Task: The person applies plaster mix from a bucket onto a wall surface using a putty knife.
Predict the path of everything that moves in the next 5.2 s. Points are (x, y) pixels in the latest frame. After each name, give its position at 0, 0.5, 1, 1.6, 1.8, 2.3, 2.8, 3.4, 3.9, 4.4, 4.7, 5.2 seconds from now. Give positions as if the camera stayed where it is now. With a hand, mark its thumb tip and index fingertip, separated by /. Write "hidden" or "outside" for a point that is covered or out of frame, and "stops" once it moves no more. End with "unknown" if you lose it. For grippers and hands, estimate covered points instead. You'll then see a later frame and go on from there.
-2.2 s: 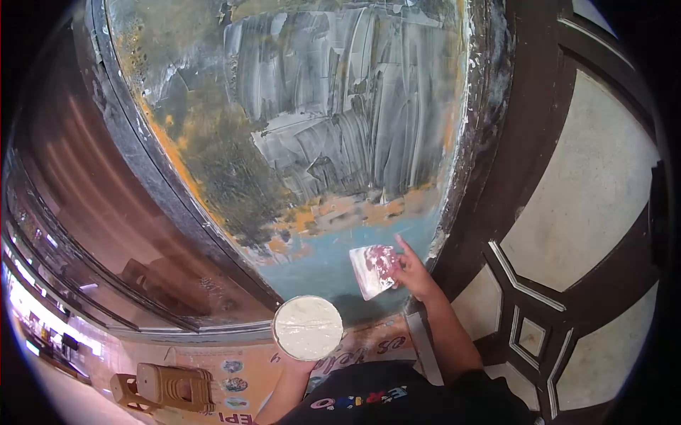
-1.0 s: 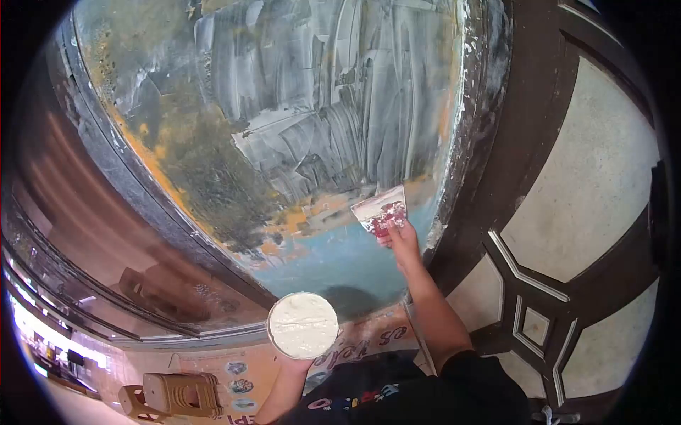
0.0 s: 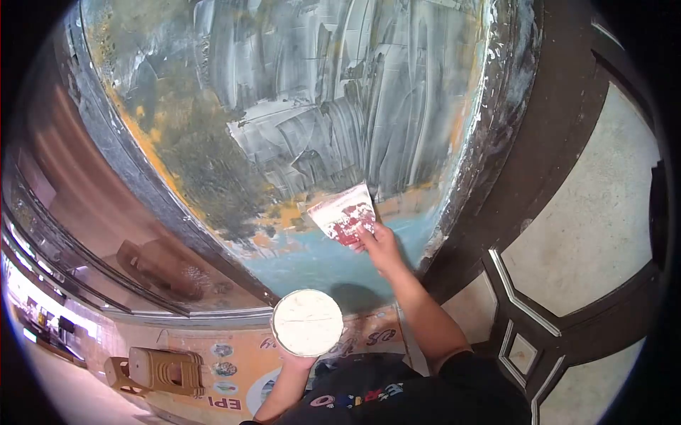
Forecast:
small bucket of white plaster: (289, 323) (276, 325) (261, 318) (250, 312) (255, 309) (262, 317) (259, 323) (263, 316) (269, 306) (292, 314) (297, 312) (313, 312)
red putty knife: (346, 216) (324, 212) (324, 217) (343, 260) (329, 198) (329, 205) (335, 246) (302, 186) (362, 139) (366, 160) (375, 264) (390, 241)
right hand: (357, 229)/(352, 229) (336, 228)/(333, 233) (334, 232)/(332, 239) (352, 268)/(351, 274) (338, 212)/(334, 222) (344, 223)/(337, 225) (343, 252)/(341, 257) (314, 197)/(313, 209) (384, 158)/(378, 161) (385, 168)/(375, 172) (386, 270)/(384, 280) (399, 247)/(393, 256)

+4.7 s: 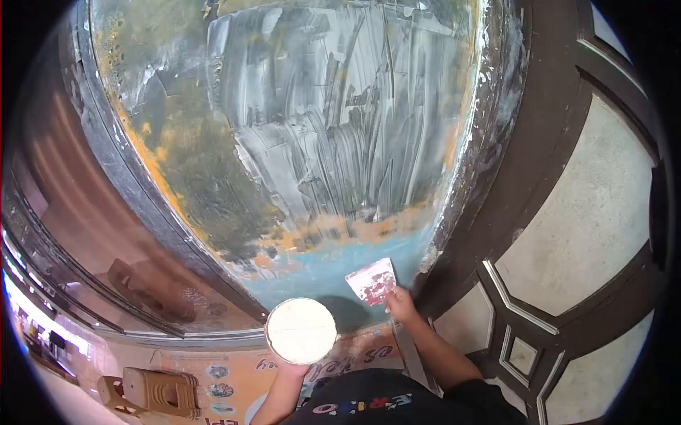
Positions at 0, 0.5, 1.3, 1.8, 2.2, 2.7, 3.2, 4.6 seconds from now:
small bucket of white plaster: (300, 330) (316, 330) (299, 332) (269, 324) (246, 328) (212, 320) (223, 325) hidden
red putty knife: (373, 282) (387, 259) (370, 277) (274, 268) (242, 307) (255, 302) (285, 262) (298, 307)
left hand: (269, 326)/(294, 307) (284, 323)/(311, 306) (266, 326)/(293, 308) (241, 313)/(267, 296) (218, 313)/(240, 294) (186, 316)/(204, 298) (197, 317)/(219, 303) unknown
right hand: (385, 286)/(382, 296) (396, 264)/(390, 272) (380, 283)/(378, 293) (282, 258)/(293, 255) (229, 295)/(241, 291) (264, 308)/(267, 304) (293, 267)/(290, 266) (311, 299)/(303, 299)

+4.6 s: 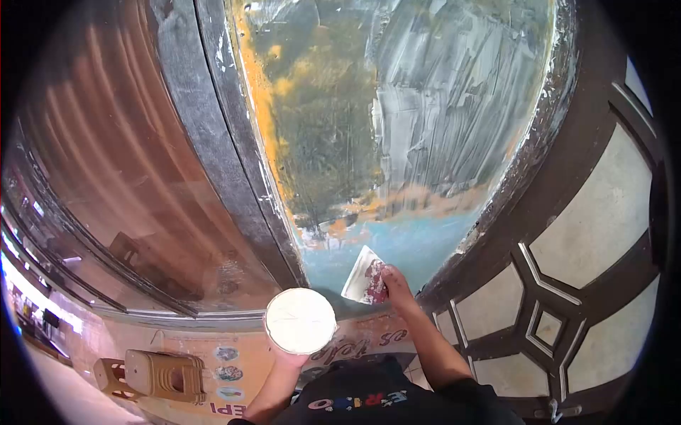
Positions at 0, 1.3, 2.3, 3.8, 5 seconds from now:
small bucket of white plaster: hidden (334, 322) (309, 316) (308, 309) (305, 320)
red putty knife: (367, 278) (385, 237) (325, 22) outside outside
right hand: (382, 269)/(371, 270) (409, 247)/(405, 209) (338, 6)/outside outside outside

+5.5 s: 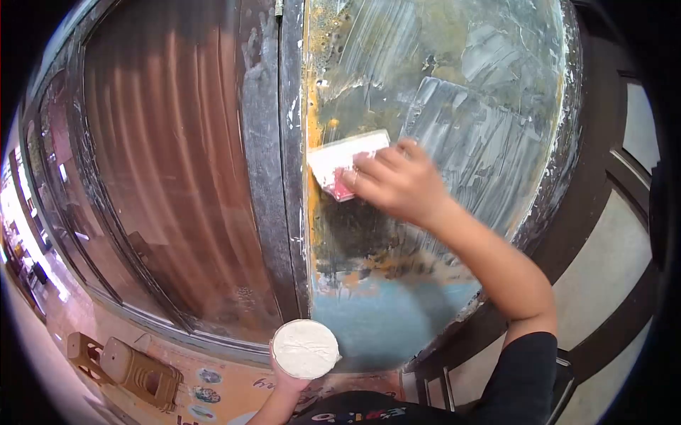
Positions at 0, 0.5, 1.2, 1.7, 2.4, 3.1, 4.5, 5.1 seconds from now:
small bucket of white plaster: (304, 348) (296, 350) (291, 355) (288, 345) (276, 343) (274, 346) (272, 350) hidden
red putty knife: (344, 164) (345, 257) (373, 309) (362, 312) (345, 244) (357, 222) (363, 254) (356, 310)
left hand: (272, 338)/(303, 324) (264, 341)/(293, 327) (260, 345)/(287, 332) (260, 333)/(289, 321) (252, 329)/(278, 321) (249, 333)/(271, 324) (248, 334)/(273, 326) unknown
right hand: (364, 181)/(351, 172) (355, 276)/(346, 268) (382, 308)/(387, 307) (384, 307)/(376, 303) (352, 255)/(349, 254) (360, 243)/(354, 247) (367, 272)/(361, 282) (373, 312)/(363, 321)

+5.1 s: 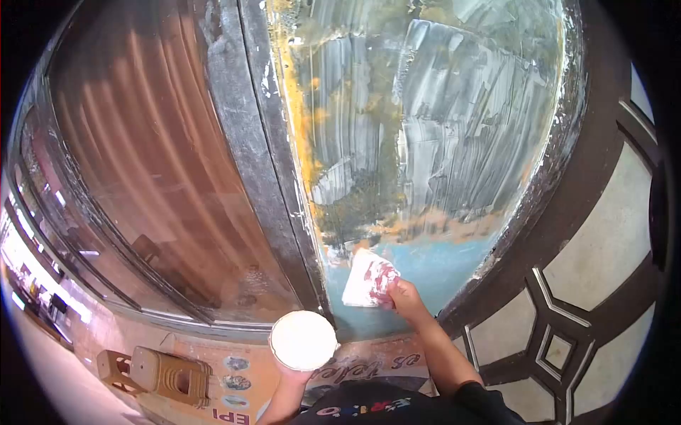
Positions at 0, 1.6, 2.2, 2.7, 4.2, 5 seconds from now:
small bucket of white plaster: hidden (296, 336) (275, 318) (272, 328) (327, 312) (323, 318)
red putty knife: (370, 280) (345, 230) (361, 211) (355, 183) (342, 300) (337, 292)
right hand: (388, 281)/(379, 291) (363, 233)/(366, 233) (378, 219)/(375, 215) (374, 189)/(370, 189) (341, 277)/(342, 276) (331, 281)/(336, 278)

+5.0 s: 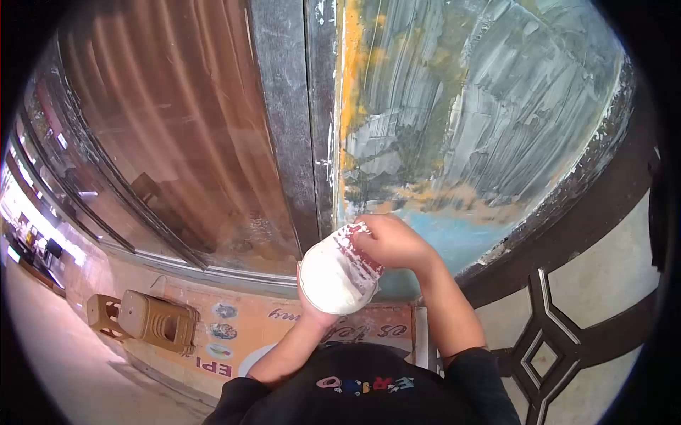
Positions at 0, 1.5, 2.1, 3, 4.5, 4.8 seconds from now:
small bucket of white plaster: (333, 280) (297, 280) (297, 282) (311, 291) (367, 308) (365, 308)
red putty knife: (356, 255) (375, 224) (375, 239) (397, 228) (422, 246) (407, 261)
left hand: (300, 261)/(335, 243) (264, 270)/(292, 252) (267, 269)/(297, 255) (277, 278)/(309, 262) (333, 294)/(368, 279) (329, 295)/(364, 279)
right hand: (352, 242)/(356, 239) (387, 230)/(383, 233) (388, 247)/(381, 248) (412, 232)/(407, 234) (442, 257)/(428, 265) (441, 260)/(426, 255)

